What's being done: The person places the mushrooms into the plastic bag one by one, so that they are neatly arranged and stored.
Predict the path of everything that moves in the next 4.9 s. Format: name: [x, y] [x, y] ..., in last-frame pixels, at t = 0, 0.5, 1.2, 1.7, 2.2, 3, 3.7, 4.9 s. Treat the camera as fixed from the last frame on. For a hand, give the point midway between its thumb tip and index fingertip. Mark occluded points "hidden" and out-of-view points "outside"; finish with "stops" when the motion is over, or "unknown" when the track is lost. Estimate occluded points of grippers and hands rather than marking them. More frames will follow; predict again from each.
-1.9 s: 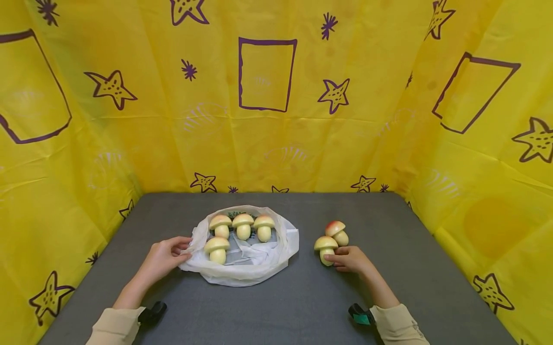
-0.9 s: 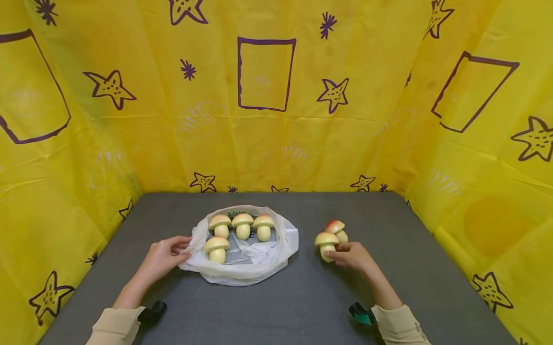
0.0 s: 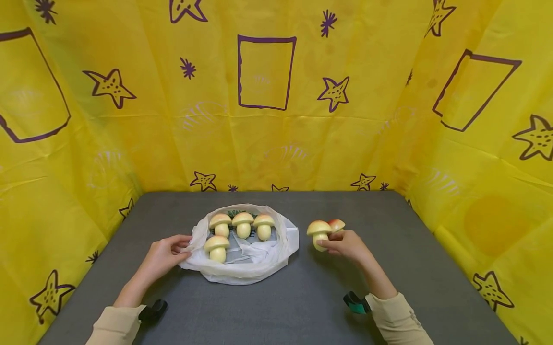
cream toy mushroom with reddish cap: [319, 234] [312, 231] [296, 227] [284, 226] [269, 227] [251, 232] [246, 237] [241, 246]
right hand: [319, 244] [311, 243] [296, 238] [283, 237] [268, 237] [250, 242] [244, 249] [239, 258]

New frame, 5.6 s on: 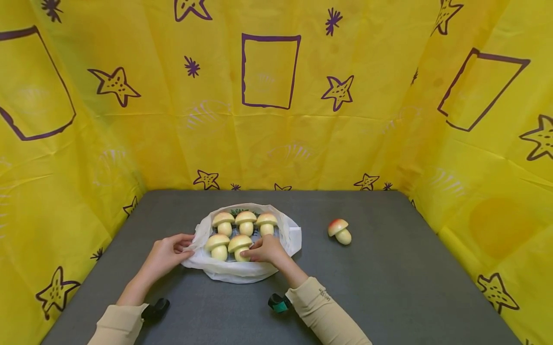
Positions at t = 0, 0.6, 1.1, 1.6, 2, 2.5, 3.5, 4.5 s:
right hand: [241, 257] [245, 255] [256, 245] [271, 237] [285, 232] [304, 230] [337, 225] [349, 230]

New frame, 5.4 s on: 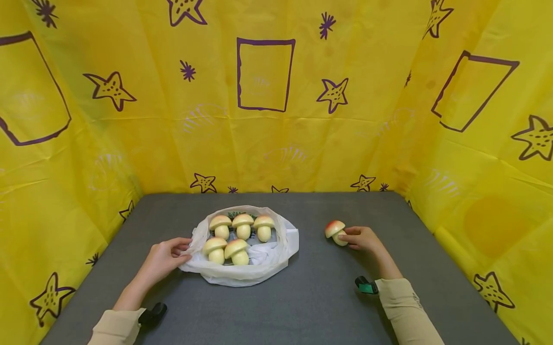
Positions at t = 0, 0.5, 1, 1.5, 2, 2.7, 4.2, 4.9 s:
cream toy mushroom with reddish cap: [336, 232] [335, 232] [335, 233] [336, 233] [335, 232] [331, 231] [312, 232] [299, 232]
right hand: [340, 236] [338, 237] [337, 237] [337, 238] [337, 236] [333, 237] [312, 239] [298, 241]

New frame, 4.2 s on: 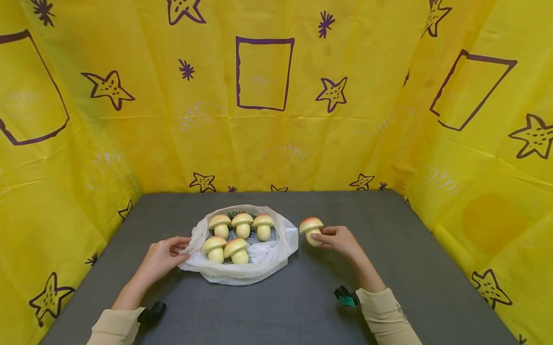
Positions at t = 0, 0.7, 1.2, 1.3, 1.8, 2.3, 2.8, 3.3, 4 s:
cream toy mushroom with reddish cap: [312, 231] [299, 231] [289, 233] [286, 233] [273, 235] [265, 239] [264, 244] [264, 247] [263, 249]
right hand: [312, 238] [298, 240] [288, 242] [285, 241] [272, 241] [264, 246] [261, 253] [261, 256] [262, 259]

